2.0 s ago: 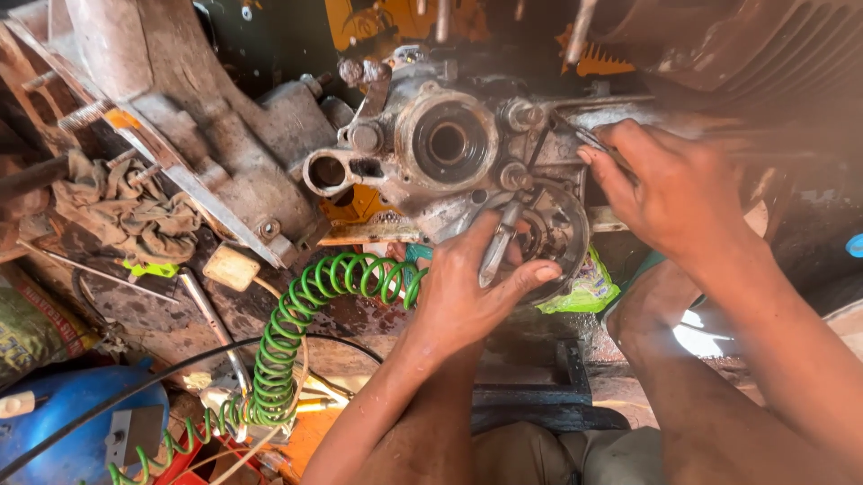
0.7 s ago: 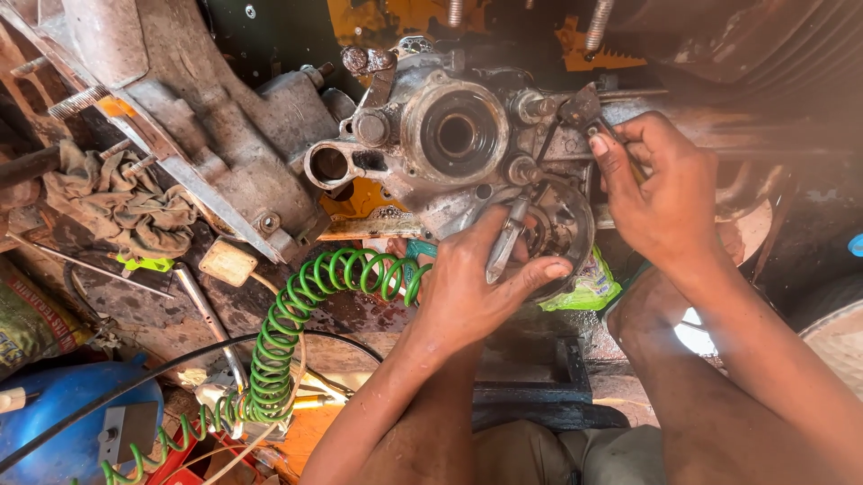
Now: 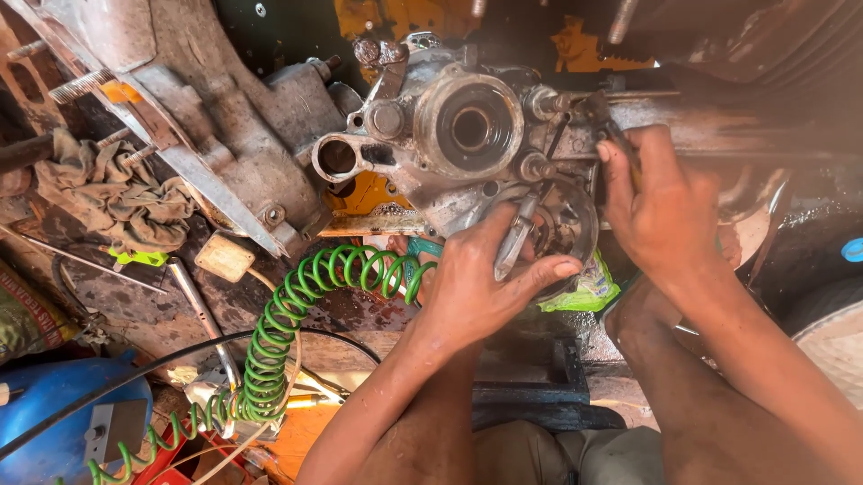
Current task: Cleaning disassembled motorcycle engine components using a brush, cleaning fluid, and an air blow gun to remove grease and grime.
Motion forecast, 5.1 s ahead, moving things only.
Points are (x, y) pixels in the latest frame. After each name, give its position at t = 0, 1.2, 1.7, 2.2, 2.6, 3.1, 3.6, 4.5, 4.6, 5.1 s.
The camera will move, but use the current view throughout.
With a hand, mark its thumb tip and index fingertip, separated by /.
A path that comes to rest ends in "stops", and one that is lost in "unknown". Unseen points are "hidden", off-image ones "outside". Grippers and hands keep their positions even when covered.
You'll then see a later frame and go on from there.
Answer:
metal air blow gun: (516, 234) (521, 227) (512, 243) (509, 247) (503, 251) (506, 238) (505, 266) (506, 258) (506, 259) (490, 277)
green coiled air hose: (289, 306) (258, 348) (274, 378) (327, 345) (339, 344) (298, 369) (278, 401) (334, 364) (339, 363) (292, 390)
small orange-handled scraper: (618, 140) (666, 159) (745, 228) (763, 230) (812, 238) (823, 239) stops
engine crankcase half with bearings and long arm: (529, 159) (522, 170) (528, 189) (529, 171) (520, 175) (532, 164) (526, 204) (528, 165) (533, 163) (510, 190)
left hand: (573, 265)/(532, 231) (584, 275)/(528, 226) (594, 285)/(536, 237) (578, 277)/(521, 228) (554, 267)/(527, 251) (551, 268)/(500, 218) (570, 309)/(537, 266) (556, 276)/(543, 249) (554, 274)/(544, 251) (541, 313)/(510, 245)
right hand: (611, 148)/(623, 159) (673, 192)/(683, 190) (731, 282)/(736, 268) (790, 264)/(796, 243) (838, 275)/(841, 261) (779, 271)/(803, 261) (644, 282)/(643, 265) (762, 269)/(769, 254) (757, 277)/(761, 260) (744, 312)/(747, 290)

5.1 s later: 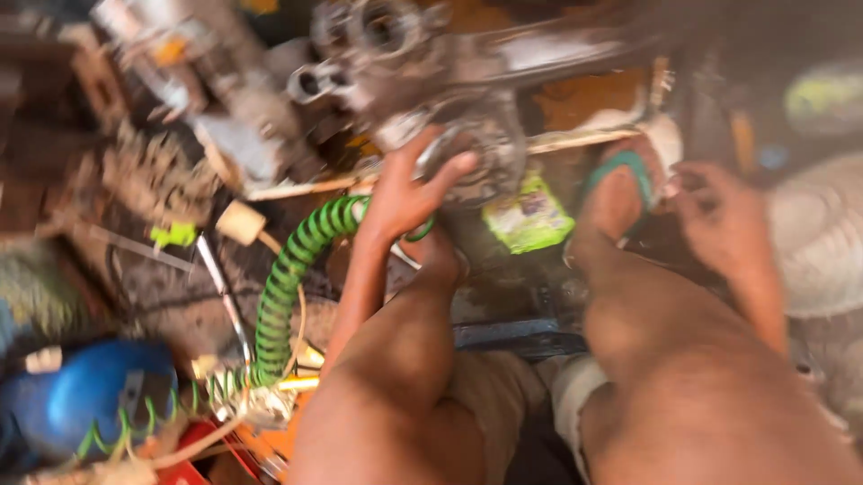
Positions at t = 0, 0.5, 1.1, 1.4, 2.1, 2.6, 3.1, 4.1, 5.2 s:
metal air blow gun: (434, 152) (259, 284) (305, 356) (326, 321) (320, 334) (320, 334) (320, 334) hidden hidden
green coiled air hose: (286, 276) (209, 354) (237, 375) (252, 351) (271, 274) stops
paintbrush with black-tipped wooden handle: (321, 364) (321, 364) (321, 364) (321, 364) (332, 352) (321, 380) (401, 256) (709, 165) (528, 57)
engine crankcase half with bearings and long arm: (445, 88) (438, 97) (438, 97) (438, 97) (438, 97) (438, 97) (438, 97) (438, 97) (451, 57)
left hand: (466, 157)/(449, 130) (258, 282)/(277, 252) (289, 355)/(305, 341) (312, 326)/(318, 312) (346, 349)/(344, 355) (332, 388)/(331, 395) (369, 245)/(352, 265) (531, 186)/(539, 166) outside
right hand: (668, 190)/(669, 174) (498, 192)/(492, 166) (330, 313)/(314, 294) (350, 291)/(343, 275) (310, 320)/(308, 308) (325, 347)/(288, 341) (447, 172)/(443, 163) (676, 148)/(678, 133) (536, 57)/(507, 42)

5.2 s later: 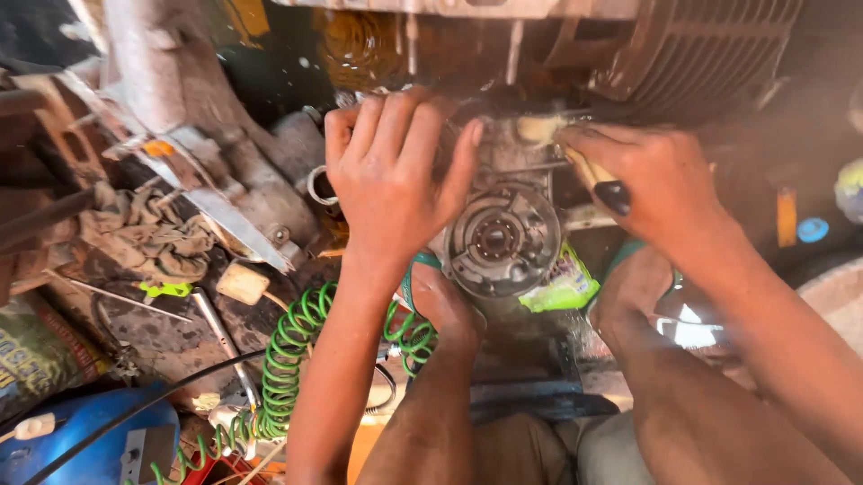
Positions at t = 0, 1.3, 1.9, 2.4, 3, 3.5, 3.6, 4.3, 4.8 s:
paintbrush with black-tipped wooden handle: (577, 162) (547, 159) (559, 161) (542, 191) (548, 174) (562, 175) (575, 154) (573, 156) (636, 176)
engine crankcase half with bearings and long arm: (492, 162) (490, 182) (484, 181) (480, 186) (485, 186) (485, 178) (492, 171) (483, 168) (483, 168)
left hand: (476, 123)/(444, 116) (460, 127)/(429, 127) (458, 127)/(424, 133) (458, 129)/(425, 130) (461, 125)/(425, 133) (483, 121)/(440, 123) (488, 120)/(450, 119) (497, 111)/(458, 106) (490, 112)/(451, 111)
right hand: (585, 160)/(555, 145) (550, 144)/(536, 127) (585, 168)/(550, 129) (559, 174)/(522, 158) (531, 159)/(518, 154) (555, 158)/(537, 168) (566, 153)/(534, 148) (566, 148)/(533, 153) (646, 174)/(624, 153)

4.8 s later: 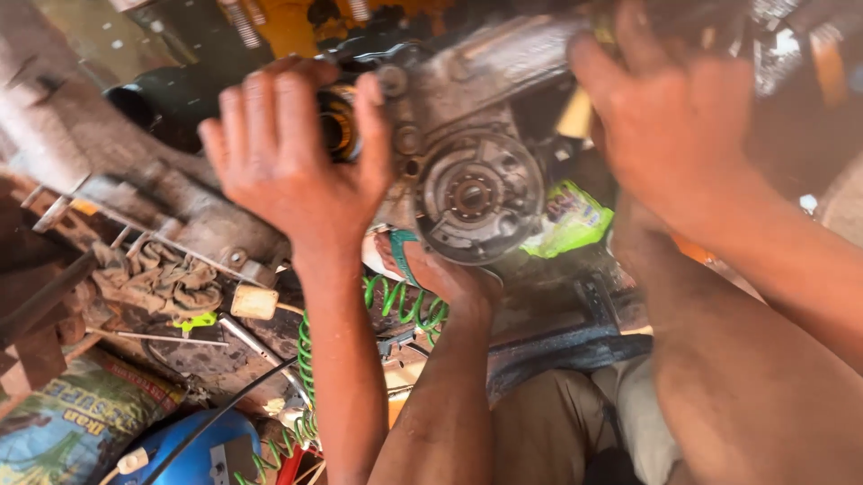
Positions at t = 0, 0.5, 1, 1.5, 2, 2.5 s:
paintbrush with black-tipped wooden handle: (588, 88) (535, 56) (464, 104) (625, 83) (669, 124) (782, 81)
engine crankcase half with bearings and long arm: (434, 124) (434, 128) (458, 118) (449, 115) (424, 127) (440, 131)
right hand: (616, 77)/(582, 59) (479, 72)/(463, 72) (511, 109)/(450, 101) (651, 94)/(617, 98) (689, 99)/(636, 92) (781, 84)/(775, 85)

